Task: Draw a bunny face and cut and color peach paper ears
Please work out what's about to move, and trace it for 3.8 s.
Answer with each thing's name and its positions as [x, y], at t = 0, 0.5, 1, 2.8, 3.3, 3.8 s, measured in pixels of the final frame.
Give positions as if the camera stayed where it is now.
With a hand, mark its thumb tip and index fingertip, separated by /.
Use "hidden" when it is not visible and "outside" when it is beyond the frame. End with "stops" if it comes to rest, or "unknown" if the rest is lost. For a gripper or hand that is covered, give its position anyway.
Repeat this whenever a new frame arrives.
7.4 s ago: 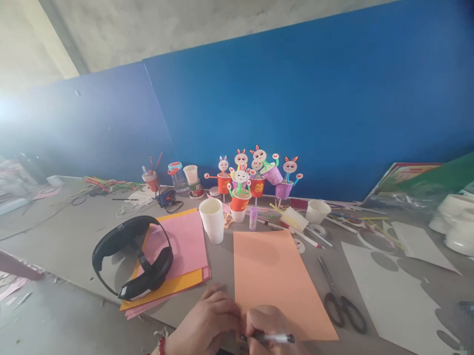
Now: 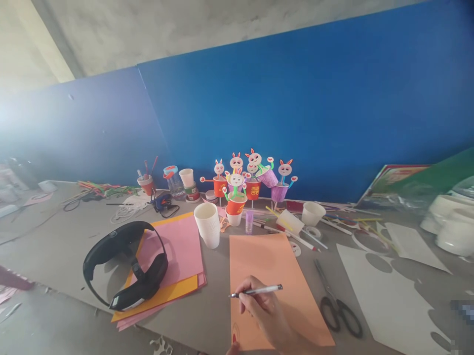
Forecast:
peach paper sheet: [273, 284] [273, 284] hidden [277, 304] [305, 286] [349, 257]
black and white pen: [256, 291] [259, 290] [322, 262] [361, 287] hidden hidden
right hand: [239, 292]/[238, 298] [241, 291]/[240, 296] [301, 260]/[291, 262] unknown

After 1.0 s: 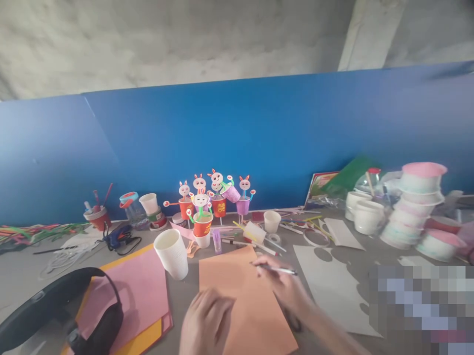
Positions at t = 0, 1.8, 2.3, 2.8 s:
peach paper sheet: hidden [244, 324] [261, 296] [283, 260]
black and white pen: [274, 268] [306, 282] hidden hidden

